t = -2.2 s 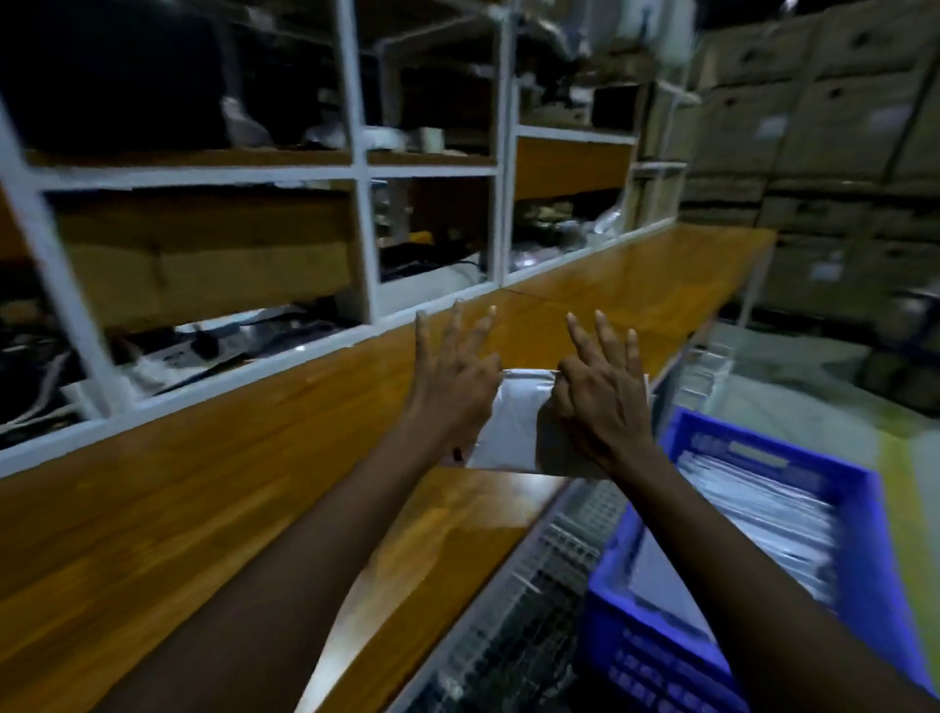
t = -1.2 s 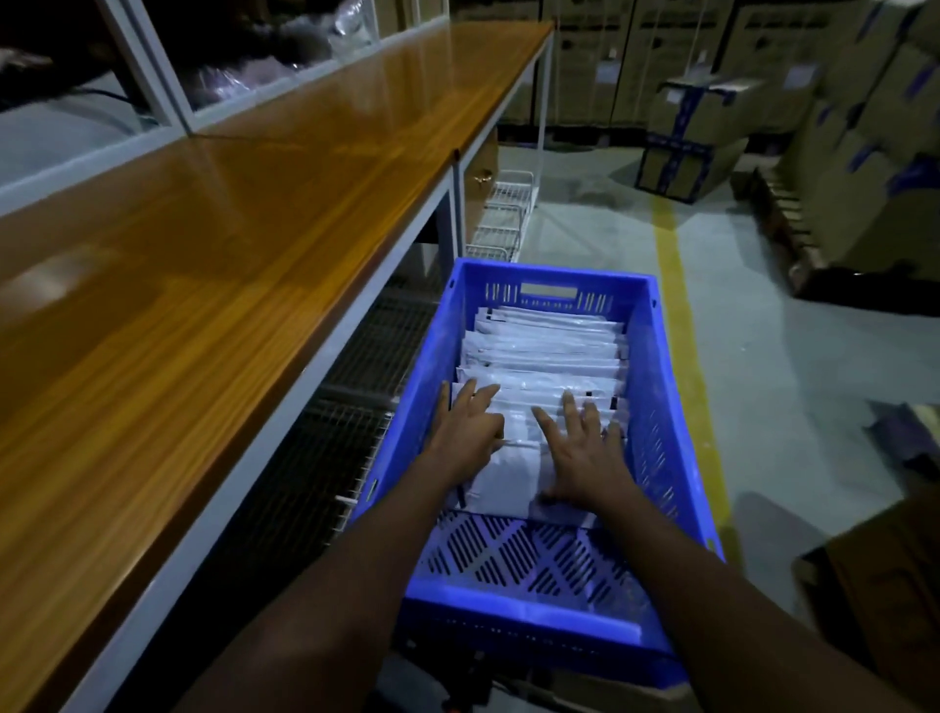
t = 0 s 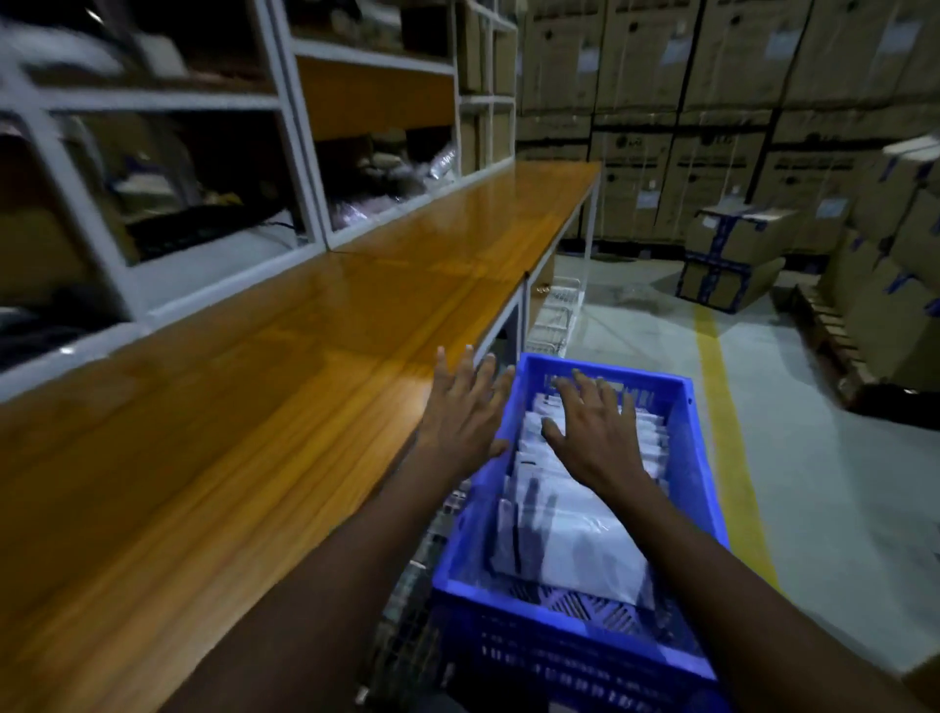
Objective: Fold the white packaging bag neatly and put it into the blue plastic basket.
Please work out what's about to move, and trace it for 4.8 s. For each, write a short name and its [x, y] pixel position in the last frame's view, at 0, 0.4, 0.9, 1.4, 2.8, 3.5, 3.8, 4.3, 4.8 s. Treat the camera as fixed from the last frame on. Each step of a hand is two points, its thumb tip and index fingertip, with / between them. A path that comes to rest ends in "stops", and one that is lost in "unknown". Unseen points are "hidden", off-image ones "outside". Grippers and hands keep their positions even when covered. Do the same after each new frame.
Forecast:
left hand: [512, 435]/[507, 357] [106, 483]/[35, 377] unknown
right hand: [543, 421]/[561, 385] [144, 476]/[172, 416] outside outside outside outside outside outside/[48, 524] outside

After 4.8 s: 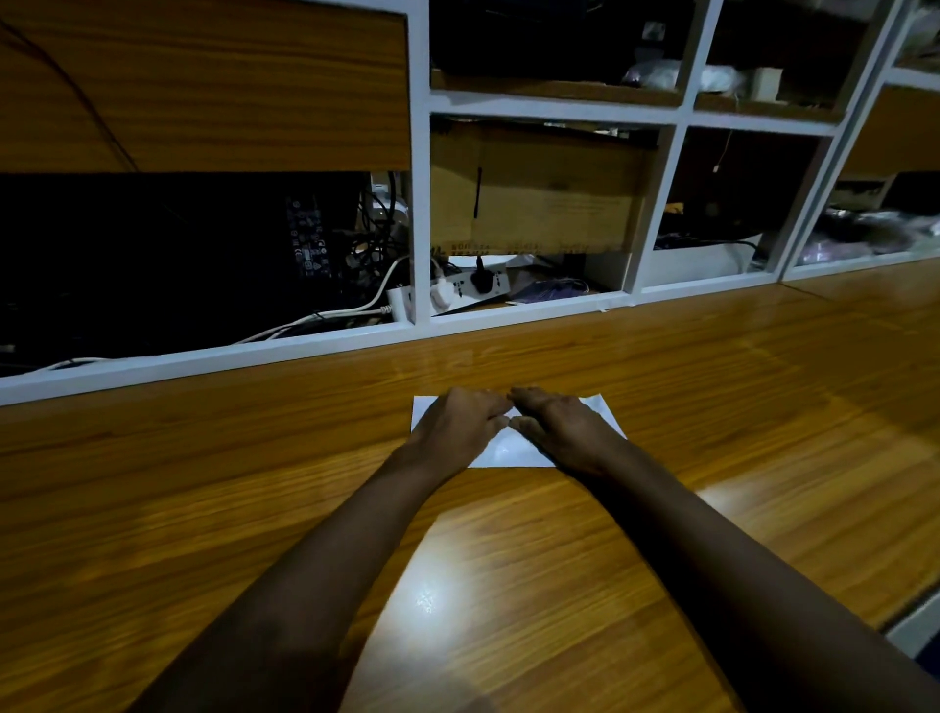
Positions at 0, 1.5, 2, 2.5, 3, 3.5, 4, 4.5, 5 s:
white packaging bag: [515, 434] [520, 434] [521, 440] [517, 447] [522, 451] [523, 453] [524, 447] [524, 455] [541, 458]
left hand: [502, 414]/[510, 399] [497, 429]/[497, 396] [498, 420]/[480, 385] [489, 434]/[451, 392] [467, 433]/[442, 395] [453, 421]/[452, 388] [505, 437]/[502, 394] [484, 471]/[442, 399] [510, 491]/[513, 439]
right hand: [511, 419]/[505, 398] [505, 423]/[513, 388] [514, 424]/[527, 398] [543, 431]/[560, 400] [575, 432]/[590, 401] [573, 449]/[579, 406] [505, 443]/[513, 394] [571, 456]/[587, 411] [540, 505]/[533, 443]

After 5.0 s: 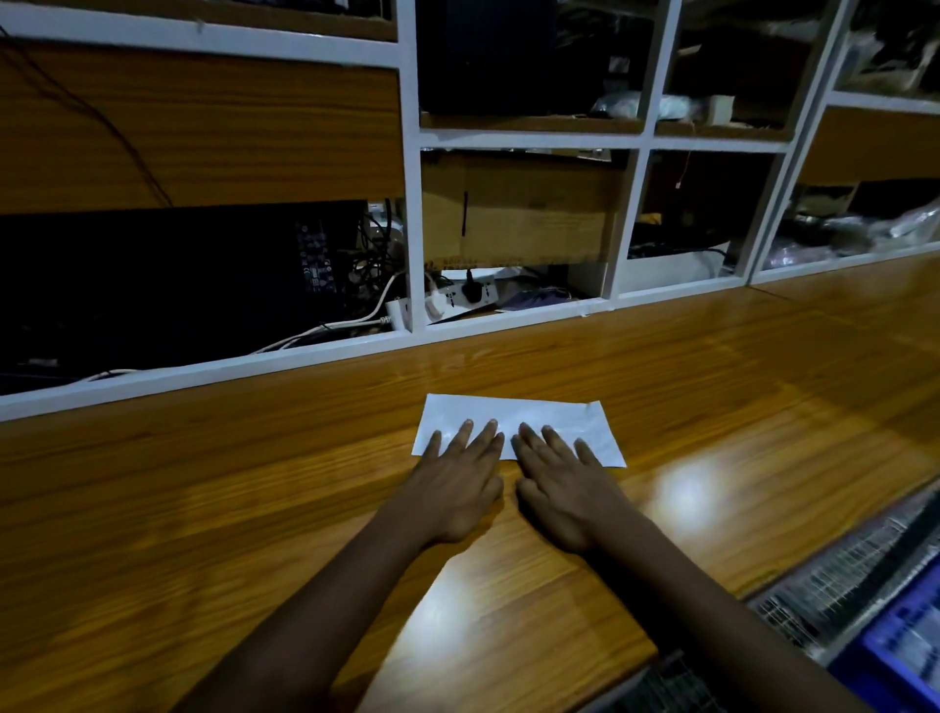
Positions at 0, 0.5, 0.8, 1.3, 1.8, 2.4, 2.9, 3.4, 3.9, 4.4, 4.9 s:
white packaging bag: [515, 429] [511, 428] [516, 429] [519, 428] [513, 428] [520, 428] [574, 423] [869, 463] outside outside outside
left hand: [498, 470]/[500, 427] [465, 441]/[458, 397] [504, 421]/[495, 386] [461, 413]/[443, 387] [460, 458]/[453, 418] [495, 458]/[490, 445] [538, 409]/[545, 408] [843, 398]/[847, 402] outside outside outside
right hand: [521, 477]/[517, 430] [558, 466]/[576, 454] [518, 425]/[527, 404] [581, 427]/[595, 400] [589, 462]/[591, 434] [558, 447]/[557, 444] [595, 415]/[597, 405] [929, 432]/[924, 453] outside outside outside

